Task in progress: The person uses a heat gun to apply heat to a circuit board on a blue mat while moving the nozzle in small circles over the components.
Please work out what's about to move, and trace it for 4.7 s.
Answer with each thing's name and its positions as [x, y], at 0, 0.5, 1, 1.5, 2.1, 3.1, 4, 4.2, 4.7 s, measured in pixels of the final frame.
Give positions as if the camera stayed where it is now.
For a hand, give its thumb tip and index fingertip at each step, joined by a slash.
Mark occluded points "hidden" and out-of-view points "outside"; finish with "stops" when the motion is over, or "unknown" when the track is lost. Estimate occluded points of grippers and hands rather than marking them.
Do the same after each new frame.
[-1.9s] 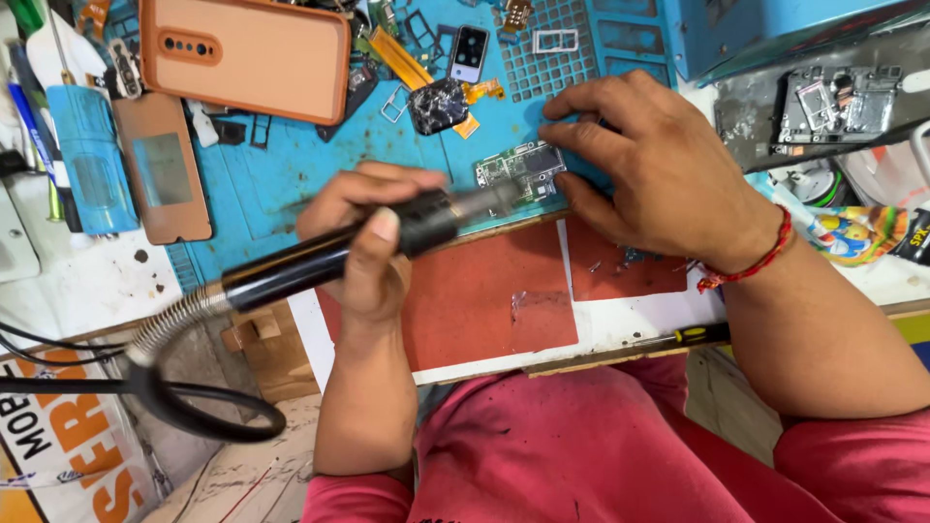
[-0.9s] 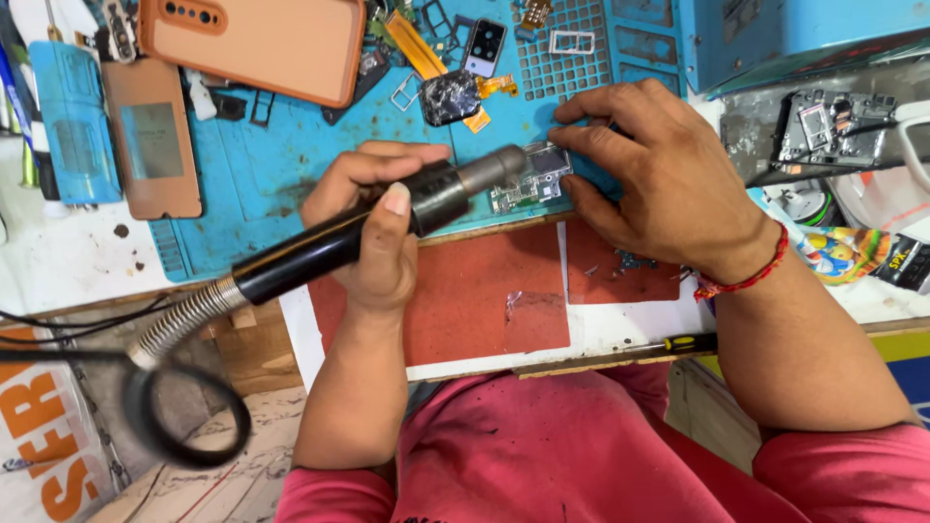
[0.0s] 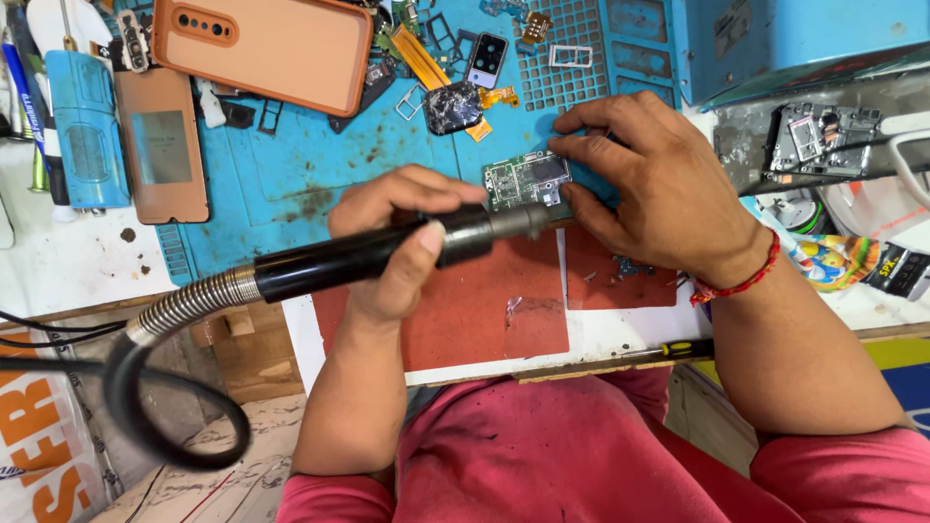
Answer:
left hand: [437, 231]/[445, 210] [435, 219]/[440, 199] [428, 210]/[435, 190] [435, 209]/[440, 189] [438, 225]/[446, 207] [414, 205]/[428, 185] [418, 201]/[430, 188] [427, 217]/[439, 196] [423, 205]/[433, 186]

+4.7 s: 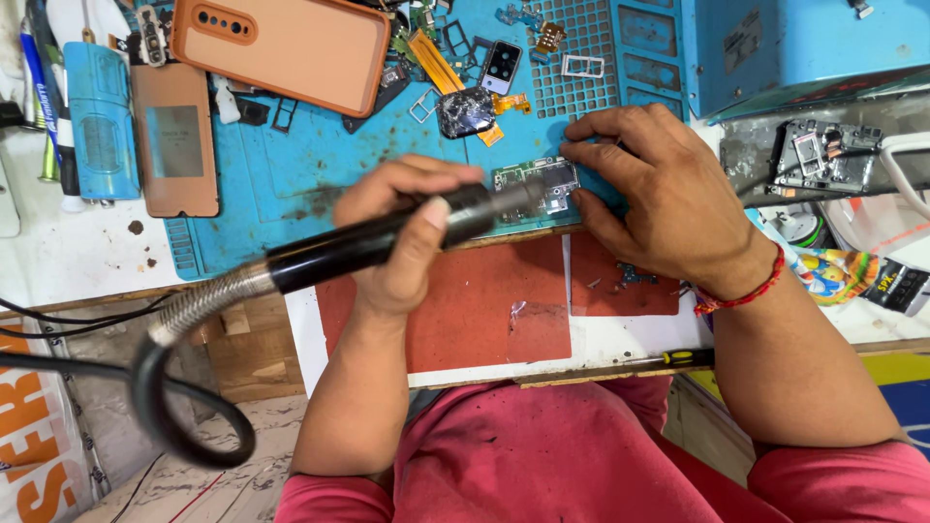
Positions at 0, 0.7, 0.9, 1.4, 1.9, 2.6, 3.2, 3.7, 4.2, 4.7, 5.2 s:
left hand: [438, 206]/[446, 188] [434, 198]/[444, 182] [448, 207]/[454, 188] [440, 209]/[445, 194] [438, 206]/[443, 185] [437, 207]/[445, 187] [417, 200]/[424, 181] [430, 212]/[438, 190] [428, 206]/[437, 185] [428, 204]/[437, 186] [440, 214]/[446, 198]

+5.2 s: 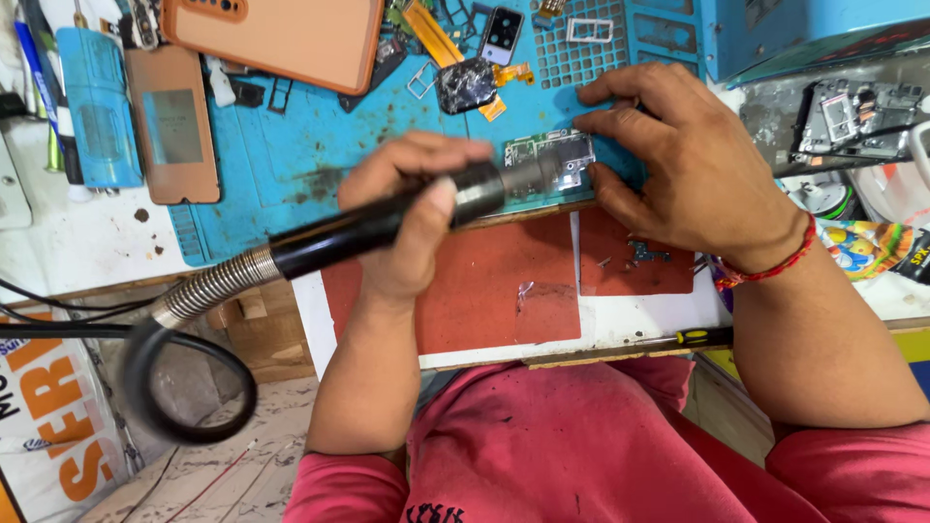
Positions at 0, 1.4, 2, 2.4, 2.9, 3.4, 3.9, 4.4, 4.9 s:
black hot air gun with metal nozzle: [385, 222] [361, 216] [383, 229] [382, 229] [383, 235] [354, 229] [353, 230] [359, 223] [364, 213]
left hand: [445, 186]/[452, 170] [423, 180]/[430, 154] [448, 187]/[449, 161] [448, 196]/[457, 175] [446, 200]/[454, 175] [421, 190]/[431, 162] [422, 190]/[429, 162] [419, 183]/[426, 157] [418, 179]/[427, 154]

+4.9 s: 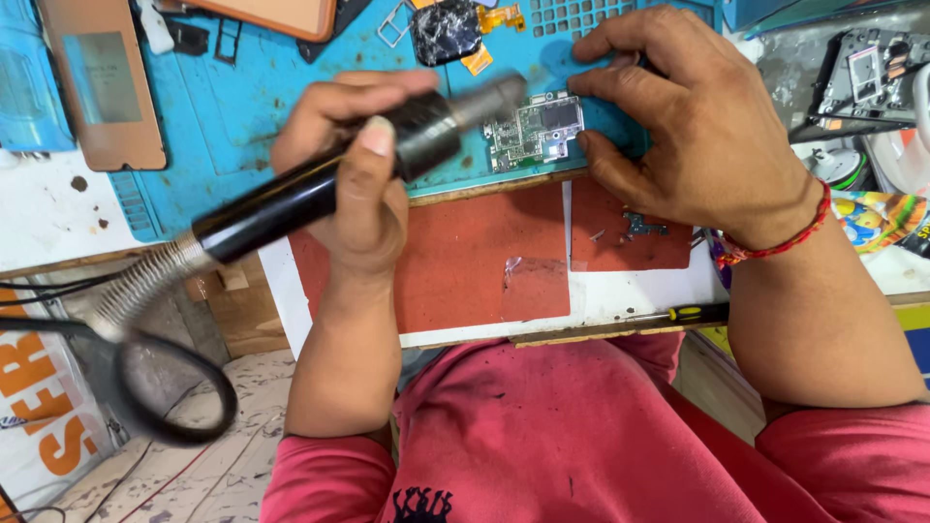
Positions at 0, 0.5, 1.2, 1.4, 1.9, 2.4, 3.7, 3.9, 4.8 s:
black hot air gun with metal nozzle: [325, 186] [349, 192] [360, 200] [353, 200] [348, 199] [355, 209] [339, 202] [348, 194] [359, 210]
left hand: [385, 144]/[399, 115] [414, 147]/[425, 129] [430, 155]/[434, 124] [420, 161]/[421, 127] [411, 152]/[414, 126] [424, 152]/[425, 129] [411, 151]/[419, 121] [413, 154]/[416, 128] [430, 164]/[434, 135]

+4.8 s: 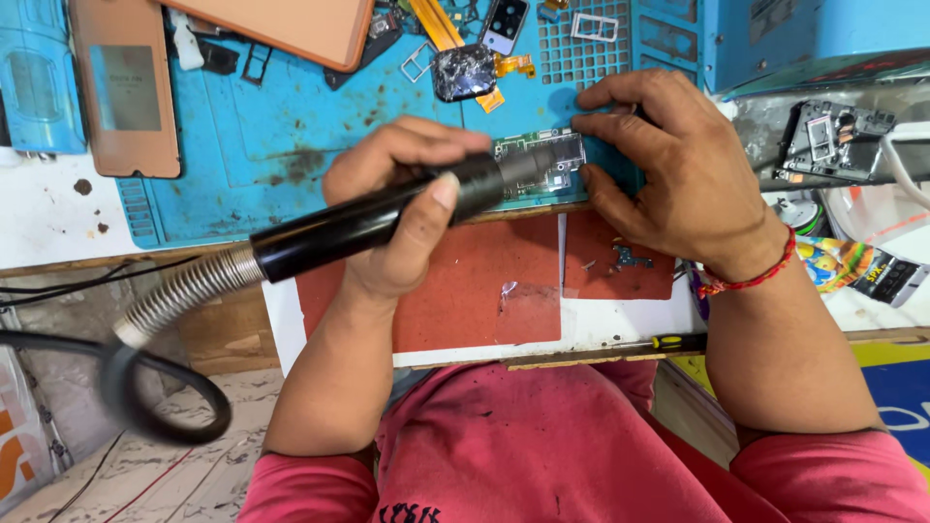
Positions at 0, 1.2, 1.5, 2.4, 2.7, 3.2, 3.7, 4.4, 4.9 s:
black hot air gun with metal nozzle: [378, 219] [346, 209] [359, 204] [359, 205] [365, 204] [359, 194] [372, 202] [371, 196] [377, 205]
left hand: [450, 182]/[451, 157] [411, 171]/[410, 145] [426, 171]/[427, 146] [436, 167]/[440, 143] [433, 168]/[442, 141] [433, 160]/[441, 137] [442, 167]/[448, 143] [437, 163]/[441, 137] [444, 176]/[444, 147]

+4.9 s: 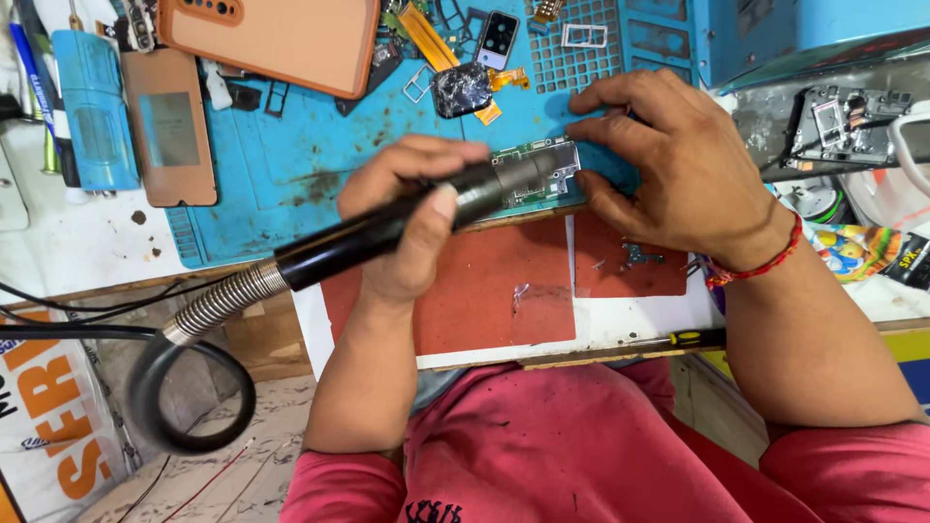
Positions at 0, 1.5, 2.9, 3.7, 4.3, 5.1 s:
black hot air gun with metal nozzle: [389, 228] [386, 238] [398, 250] [393, 240] stops

